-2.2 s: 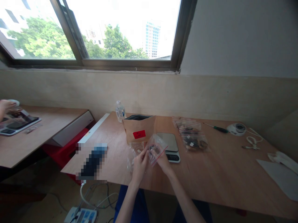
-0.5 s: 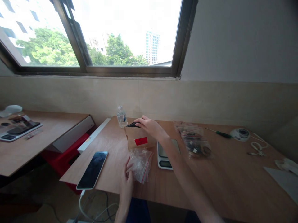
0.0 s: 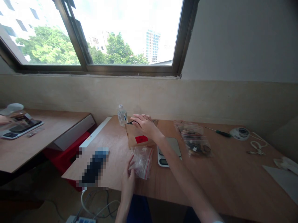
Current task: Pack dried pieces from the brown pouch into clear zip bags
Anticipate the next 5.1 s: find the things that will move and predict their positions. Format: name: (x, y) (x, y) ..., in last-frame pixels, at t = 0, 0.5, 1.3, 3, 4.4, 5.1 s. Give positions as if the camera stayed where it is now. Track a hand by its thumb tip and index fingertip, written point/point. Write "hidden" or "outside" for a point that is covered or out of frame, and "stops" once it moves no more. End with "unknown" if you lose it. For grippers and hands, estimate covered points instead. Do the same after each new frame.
clear zip bag with red seal: (142, 161) (145, 158) (142, 165) (144, 166) stops
clear zip bag with red seal: (197, 146) (197, 146) (197, 146) (199, 145) (201, 160) (188, 159)
left hand: (135, 166)/(132, 157) (139, 165)/(135, 153) (134, 152)/(133, 153) (135, 164)/(138, 160) (105, 156)/(89, 147) (118, 152)/(111, 146)
right hand: (134, 123)/(131, 120) (153, 149)/(153, 150) (147, 156)/(145, 157) (193, 148)/(195, 144) (212, 167)/(208, 162) (197, 165)/(194, 160)

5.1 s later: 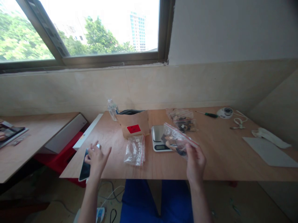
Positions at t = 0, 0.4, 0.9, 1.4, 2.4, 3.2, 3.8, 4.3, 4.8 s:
clear zip bag with red seal: (177, 140) (139, 150) (138, 148) (137, 144) (136, 137) (138, 140) (139, 138) (141, 136) (140, 135)
handful of dark brown dried pieces: hidden hidden hidden hidden hidden (142, 136) (149, 125) (135, 106) (127, 110)
left hand: (113, 145)/(105, 141) (134, 141)/(137, 149) (135, 146)/(137, 149) (140, 146)/(143, 147) (144, 141)/(142, 138) (142, 143)/(144, 145) (141, 140)/(144, 139) stops
right hand: (186, 145)/(184, 141) (146, 156)/(139, 152) (147, 154)/(141, 155) (143, 144)/(143, 148) (143, 132)/(140, 132) (139, 142)/(137, 136) (144, 127)/(143, 124) (129, 107)/(129, 104) (129, 114)/(122, 111)

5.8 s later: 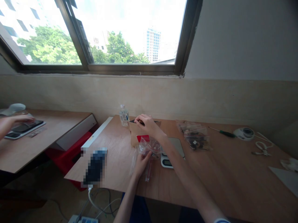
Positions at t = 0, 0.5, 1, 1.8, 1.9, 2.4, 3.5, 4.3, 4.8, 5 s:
handful of dark brown dried pieces: (141, 122) (146, 117) (145, 119) (142, 122) (141, 122) hidden hidden hidden hidden hidden
small bunch of brown dried pieces: hidden hidden hidden hidden hidden hidden hidden hidden (155, 153) (162, 149)
left hand: (151, 152)/(153, 152) (152, 152)/(154, 151) (152, 152)/(153, 152) (152, 152)/(154, 152) (152, 152)/(154, 152) (152, 152)/(154, 152) (139, 151)/(145, 153) (148, 153)/(148, 152) (144, 153)/(144, 152) (142, 152)/(142, 153)
right hand: (136, 121)/(135, 123) (142, 116)/(139, 117) (142, 119)/(139, 118) (134, 124)/(137, 116) (134, 122)/(138, 118) (141, 121)/(142, 124) (152, 150)/(149, 151) (150, 148)/(148, 147) (150, 150)/(150, 147) (157, 146)/(158, 144)

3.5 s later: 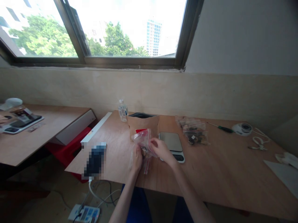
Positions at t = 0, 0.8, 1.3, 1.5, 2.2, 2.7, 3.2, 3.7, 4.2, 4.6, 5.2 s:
clear zip bag with red seal: (144, 142) (149, 143) (148, 143) (146, 143) (145, 142) (145, 144) (147, 142) (159, 148) (146, 160) (144, 156) (144, 156)
small bunch of brown dried pieces: hidden hidden (154, 147) (160, 143) (143, 113) hidden hidden hidden hidden hidden hidden
left hand: (138, 145)/(143, 147) (146, 147)/(147, 147) (142, 147)/(142, 147) (140, 147)/(140, 148) (139, 147)/(139, 149) (138, 149)/(139, 150) (140, 147)/(139, 149) (143, 150)/(146, 148) (136, 140)/(137, 146) (135, 150)/(130, 145) (135, 158)/(138, 150)
right hand: (150, 144)/(147, 146) (148, 142)/(146, 142) (148, 145)/(148, 142) (156, 140)/(156, 139) (138, 114)/(138, 113) (134, 115)/(141, 120) (156, 131)/(156, 128) (165, 139)/(161, 142) (151, 152)/(147, 152) (184, 141)/(182, 139) (194, 147)/(193, 147)

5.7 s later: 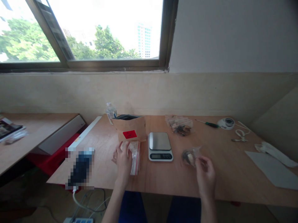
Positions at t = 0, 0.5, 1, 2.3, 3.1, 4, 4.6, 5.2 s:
clear zip bag with red seal: (191, 156) (171, 154) (153, 168) (152, 169) (148, 164) (153, 151) (137, 144) (141, 144)
left hand: (129, 150)/(130, 143) (144, 153)/(146, 151) (148, 159)/(148, 161) (150, 163)/(150, 167) (152, 164)/(153, 172) (143, 163)/(142, 155) unknown
right hand: (197, 157)/(198, 158) (178, 161)/(176, 163) (169, 173)/(163, 180) (154, 165)/(151, 166) (153, 164)/(150, 165) (160, 136)/(158, 136) (147, 142)/(142, 140) (141, 149)/(137, 145)

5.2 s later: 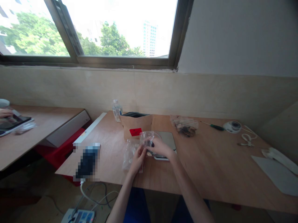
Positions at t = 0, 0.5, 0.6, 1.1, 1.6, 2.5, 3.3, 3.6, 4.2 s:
dark dried slices: (151, 144) (149, 140) (148, 140) (153, 120) (137, 115) hidden hidden hidden hidden
left hand: (146, 149)/(147, 143) (146, 151)/(145, 145) (149, 152)/(148, 146) (147, 149)/(147, 145) (147, 149)/(148, 145) (145, 149)/(146, 145) (147, 151)/(146, 144) (149, 152)/(149, 147) (145, 151)/(144, 154)
right hand: (146, 147)/(142, 143) (146, 142)/(141, 137) (145, 142)/(140, 138) (151, 125)/(147, 120) (139, 117)/(133, 114) (142, 119)/(132, 118) (145, 121)/(140, 121) (153, 135)/(151, 135) (144, 151)/(142, 143)

